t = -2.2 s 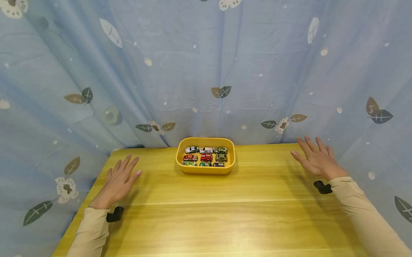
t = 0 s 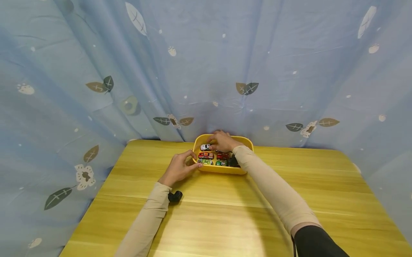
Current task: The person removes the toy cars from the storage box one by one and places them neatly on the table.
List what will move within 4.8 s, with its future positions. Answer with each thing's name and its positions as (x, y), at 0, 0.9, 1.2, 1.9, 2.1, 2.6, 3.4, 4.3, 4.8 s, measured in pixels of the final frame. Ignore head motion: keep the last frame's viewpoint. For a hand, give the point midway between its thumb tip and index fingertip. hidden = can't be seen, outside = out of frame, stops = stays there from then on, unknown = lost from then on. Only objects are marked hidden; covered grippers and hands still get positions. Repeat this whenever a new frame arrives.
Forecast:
white and black toy police car: (207, 147) (207, 147) (208, 144) (238, 134) (252, 136) (268, 148) (268, 152) stops

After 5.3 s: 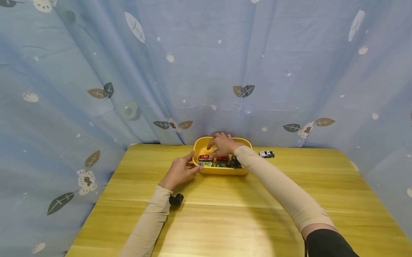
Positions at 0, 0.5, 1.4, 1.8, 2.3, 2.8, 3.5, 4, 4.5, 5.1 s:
red and orange toy car: (205, 158) (204, 157) (204, 154) (210, 142) (229, 135) (257, 137) (272, 159) (271, 163) stops
right hand: (207, 154) (206, 158) (206, 153) (211, 141) (231, 134) (257, 137) (273, 157) (272, 161) stops

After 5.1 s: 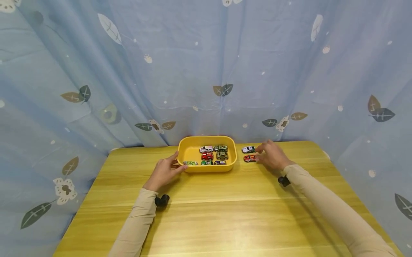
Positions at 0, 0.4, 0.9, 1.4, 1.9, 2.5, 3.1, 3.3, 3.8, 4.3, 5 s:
lime green and blue toy car: (191, 163) (191, 163) (191, 163) (191, 163) (191, 163) (190, 163) (190, 162) (190, 161) (190, 153) (211, 145) (243, 145)
right hand: (253, 156) (224, 141) (191, 153) (189, 161) (192, 164) (193, 164) (192, 163) (191, 161) (191, 151) (212, 143) (244, 143)

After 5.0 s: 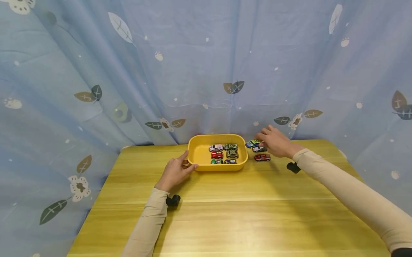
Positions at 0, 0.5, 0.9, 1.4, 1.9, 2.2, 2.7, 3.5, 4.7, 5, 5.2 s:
lime green and blue toy car: (254, 143) (268, 156) (268, 165) (266, 166) stops
right hand: (255, 142) (271, 154) (270, 163) (268, 165) (268, 166) (267, 166) (249, 153) (216, 144) (215, 146) stops

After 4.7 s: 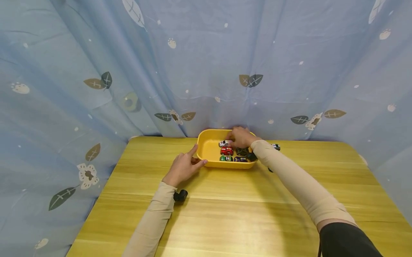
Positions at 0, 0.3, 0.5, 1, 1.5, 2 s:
white toy car with pink markings: (225, 143) (226, 144) (227, 144) (226, 138) (239, 128) (266, 121)
right hand: (225, 143) (226, 144) (227, 144) (227, 137) (239, 126) (264, 120)

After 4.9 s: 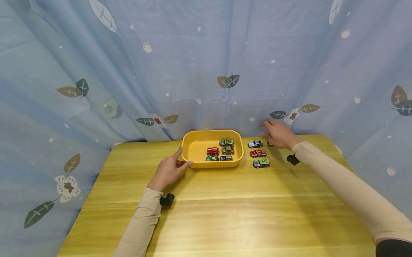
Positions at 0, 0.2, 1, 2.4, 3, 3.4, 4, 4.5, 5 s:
red toy fire truck: (212, 151) (212, 151) (212, 151) (212, 150) (211, 150) (211, 150) (212, 146) (212, 137) (229, 135)
right hand: (259, 131) (242, 133) (217, 147) (212, 151) (211, 152) (210, 152) (211, 145) (210, 137) (228, 134)

